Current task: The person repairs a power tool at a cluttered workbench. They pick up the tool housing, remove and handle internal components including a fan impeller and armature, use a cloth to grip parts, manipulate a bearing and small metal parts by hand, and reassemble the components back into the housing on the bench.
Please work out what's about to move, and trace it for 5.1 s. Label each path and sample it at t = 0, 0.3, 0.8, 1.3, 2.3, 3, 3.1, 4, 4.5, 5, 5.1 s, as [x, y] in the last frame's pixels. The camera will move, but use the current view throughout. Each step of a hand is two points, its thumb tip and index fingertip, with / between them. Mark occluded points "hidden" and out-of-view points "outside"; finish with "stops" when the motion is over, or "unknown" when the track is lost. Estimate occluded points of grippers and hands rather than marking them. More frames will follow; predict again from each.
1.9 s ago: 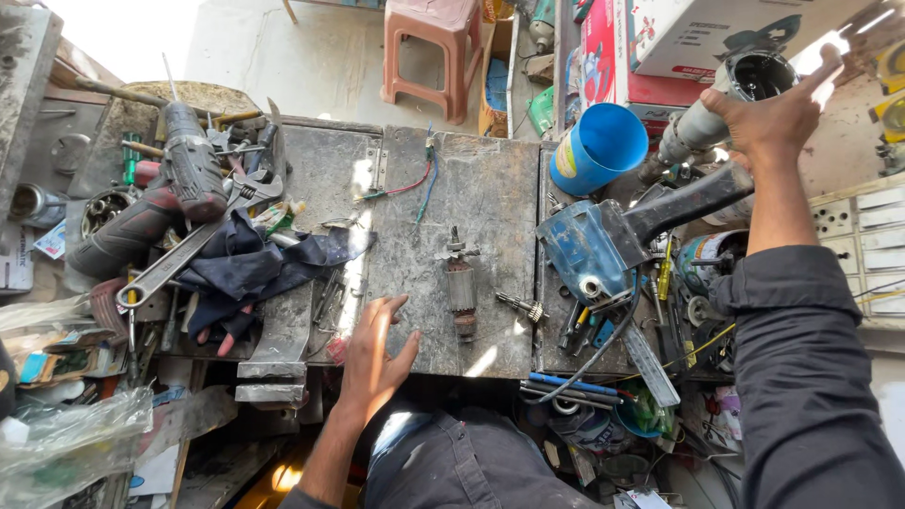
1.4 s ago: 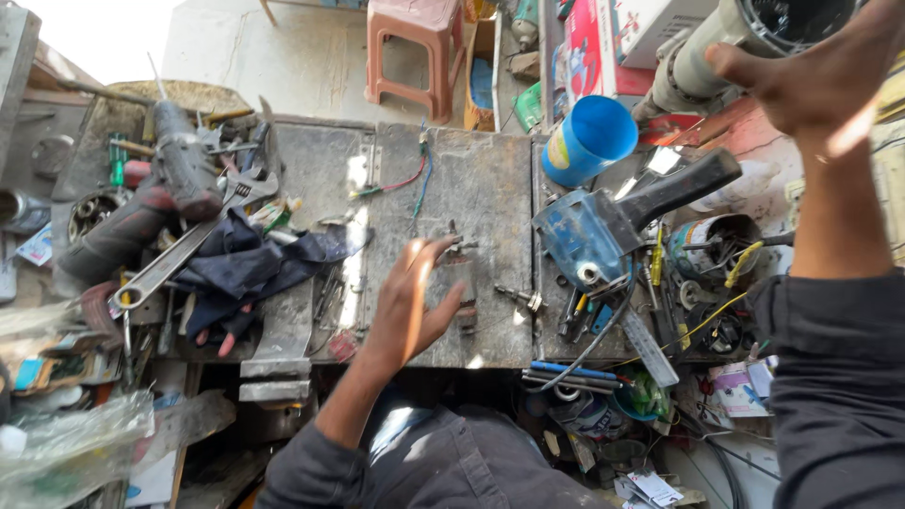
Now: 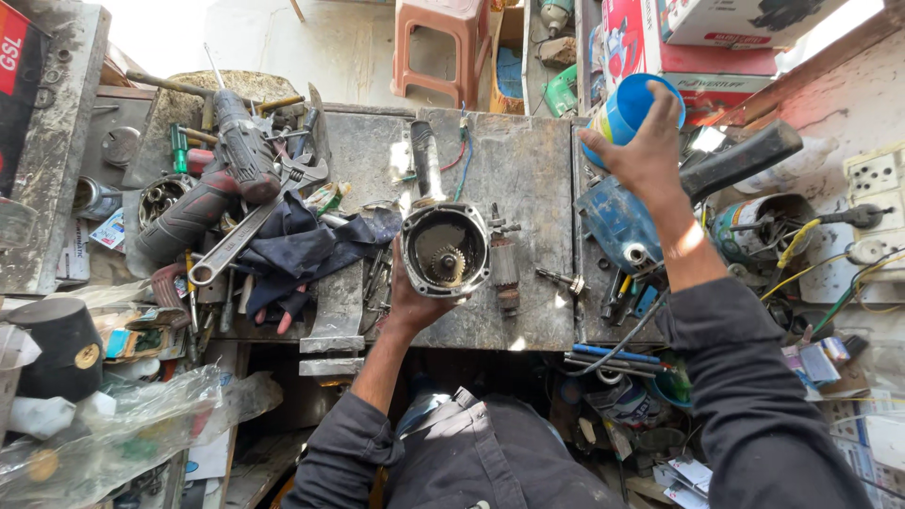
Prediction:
grey metal gearbox housing with side handle: [444, 247] [459, 272] [449, 321] [424, 291] [443, 299] [439, 289] [441, 286] [462, 222] [457, 149] [480, 135] [490, 138]
blue plastic cup: [633, 117] [629, 123] [597, 130] [500, 176] [511, 186] stops
left hand: [475, 285]/[444, 235] [489, 303]/[440, 241] [462, 329]/[426, 282] [458, 318]/[413, 266] [466, 320]/[415, 273] [464, 317]/[409, 269] [463, 316]/[410, 266] [467, 270]/[430, 198] [429, 187]/[433, 118] [441, 112]/[461, 85] [452, 110]/[476, 84]
right hand: [573, 131]/[652, 72] [591, 130]/[680, 75] [567, 143]/[652, 85] [481, 204]/[529, 138] [438, 332]/[432, 313] [444, 324]/[440, 310] [444, 322]/[440, 308] [550, 262]/[558, 239] [520, 246]/[534, 206] [521, 240]/[538, 197] [520, 239]/[538, 197]

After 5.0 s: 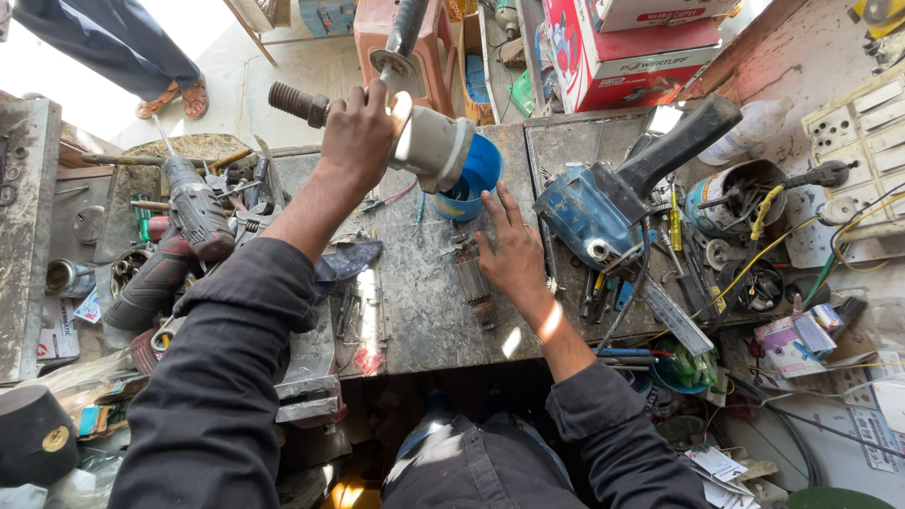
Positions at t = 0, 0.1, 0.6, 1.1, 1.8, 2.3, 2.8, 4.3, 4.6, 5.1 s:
grey metal gearbox housing with side handle: [419, 141] [429, 143] [443, 146] [443, 145] [442, 123] [454, 131] [457, 141] stops
left hand: [377, 126]/[389, 98] [386, 123]/[402, 94] [422, 119]/[430, 87] [435, 129]/[440, 96] [407, 144]/[465, 89] [476, 138]/[489, 119] [468, 141]/[494, 120] [437, 337]/[416, 299] [346, 352]/[319, 327] [336, 356]/[314, 332]
right hand: [478, 236]/[485, 192] [477, 235]/[486, 191] [481, 234]/[485, 191] [481, 235]/[484, 192] [483, 240]/[486, 192] [478, 242]/[485, 192] [476, 234]/[488, 186] [441, 295]/[481, 256] [442, 299]/[484, 262] [445, 310]/[481, 265]

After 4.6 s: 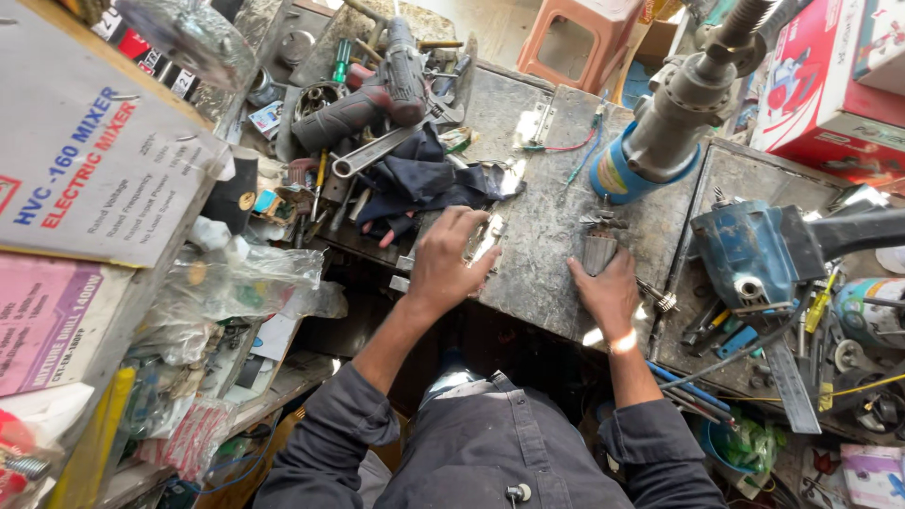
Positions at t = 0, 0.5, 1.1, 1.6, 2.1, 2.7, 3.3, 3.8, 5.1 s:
motor armature with fan and bearing: [600, 249] [600, 249] [600, 249] [599, 252] [580, 273] [570, 277] [565, 267] [527, 254] [503, 258]
left hand: [495, 252]/[485, 217] [483, 251]/[477, 220] [579, 290]/[578, 260] [624, 264]/[586, 237] [577, 253]/[582, 269] [554, 253]/[569, 270] [589, 274]/[583, 252] [553, 256]/[541, 242] [525, 264]/[519, 242]
right hand: [567, 258]/[621, 245] [567, 268]/[620, 246] [613, 302]/[646, 284] [585, 308]/[602, 308] [601, 306]/[622, 291] [581, 286]/[599, 270] [562, 270]/[576, 253] [529, 258]/[539, 244] [501, 225]/[499, 214]

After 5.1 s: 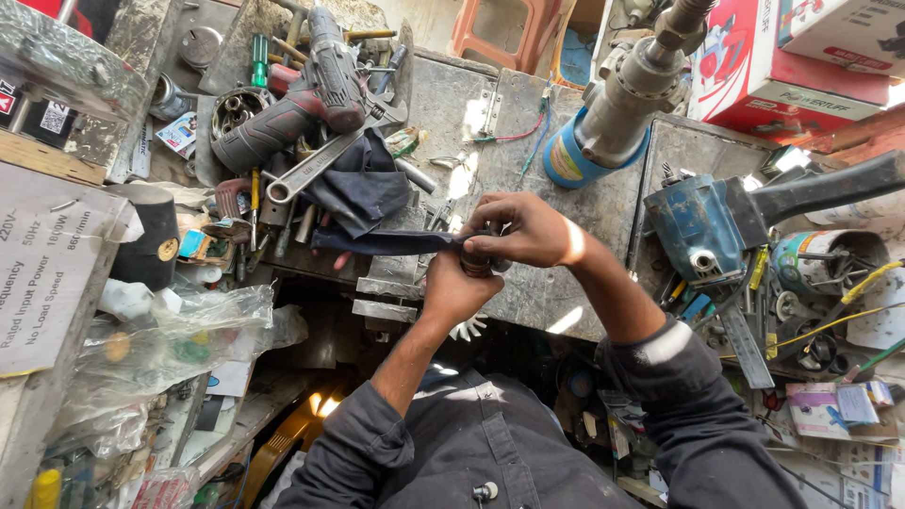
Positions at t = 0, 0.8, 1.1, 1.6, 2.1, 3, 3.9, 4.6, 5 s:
motor armature with fan and bearing: [472, 271] [468, 282] [476, 297] [511, 315] [525, 323] [536, 337] [543, 347] stops
dark navy cloth: [371, 212] [393, 223] [390, 211] stops
left hand: [496, 277]/[487, 254] [496, 285]/[483, 275] [497, 302]/[491, 286] [532, 321]/[525, 300] [544, 331]/[541, 306] [557, 349]/[554, 321] [568, 360]/[560, 327] stops
right hand: [469, 249]/[465, 235] [476, 221]/[481, 221] [494, 222]/[491, 201] [513, 336]/[524, 300] [523, 346]/[537, 312] [533, 365]/[549, 325] [538, 373]/[556, 335] stops

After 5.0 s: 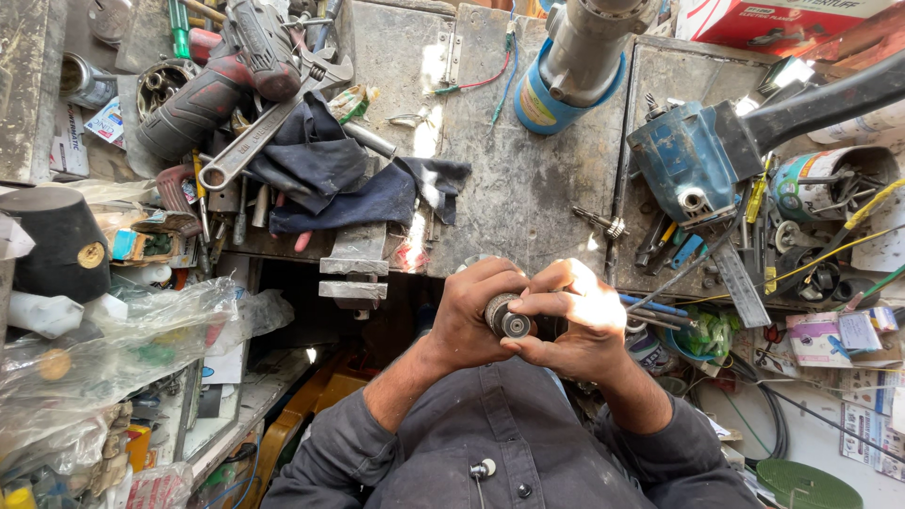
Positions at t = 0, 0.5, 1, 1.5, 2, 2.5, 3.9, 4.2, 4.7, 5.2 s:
motor armature with fan and bearing: [506, 315] [509, 315] [510, 317] [512, 323] [508, 320] [510, 325] [506, 187] [502, 185] [494, 183] [492, 184]
blue motor housing with black handle: [706, 154] [706, 154] [706, 154] [706, 154] [706, 154] [706, 154] [706, 154] [718, 155] [701, 159] [690, 229]
left hand: [535, 321]/[526, 290] [539, 321]/[530, 290] [538, 321]/[531, 291] [540, 333]/[533, 295] [539, 332]/[533, 295] [534, 330]/[529, 297] [517, 200]/[520, 179] [533, 210]/[516, 171] [535, 210]/[512, 168] [528, 197]/[510, 158]
right hand: [504, 339]/[519, 299] [506, 337]/[522, 299] [506, 337]/[524, 301] [505, 345]/[527, 309] [505, 354]/[530, 300] [512, 349]/[522, 311] [839, 117]/[863, 124] [849, 54]/[842, 56] [789, 86]/[816, 81] [800, 203]/[820, 194]

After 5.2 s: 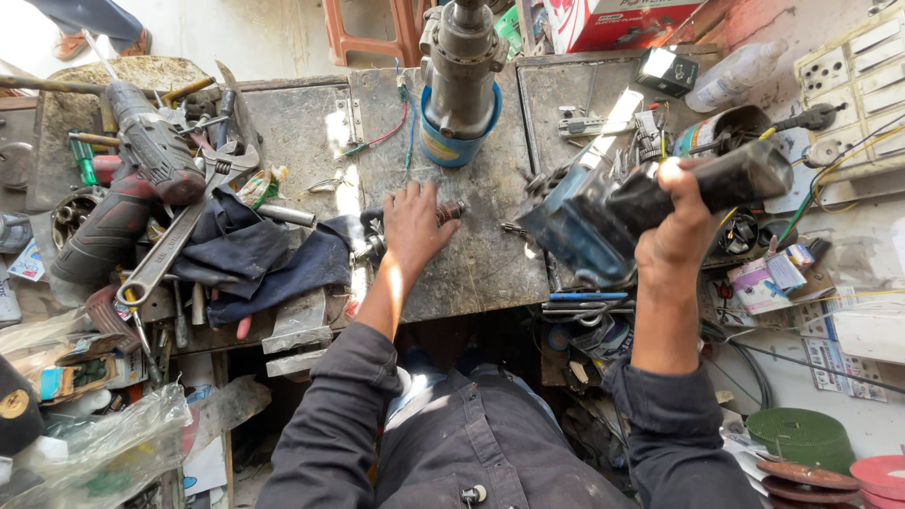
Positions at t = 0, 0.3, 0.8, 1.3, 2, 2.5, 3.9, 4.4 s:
grey metal gearbox housing with side handle: [461, 73] [461, 73] [461, 73] [461, 73] [461, 73] [556, 71] [502, 39] [437, 30]
blue plastic cup: [457, 136] [458, 128] [512, 95] [473, 107] [481, 108] stops
blue motor housing with black handle: [601, 219] [576, 252] [656, 254] [645, 220] [644, 243] [642, 264] [624, 234] [631, 234]
left hand: [456, 225]/[430, 195] [473, 154]/[423, 91] [535, 102]/[526, 33] [482, 140]/[441, 91] [601, 45]/[588, 11] [579, 62]/[593, 37] [517, 76]/outside [412, 5]/outside
right hand: [670, 177]/[684, 165] [650, 212]/[663, 195] [764, 237]/[782, 225] [742, 184]/[751, 177] [741, 218]/[752, 210] [733, 248]/[748, 240] [717, 208]/[731, 202] [724, 207]/[736, 201]

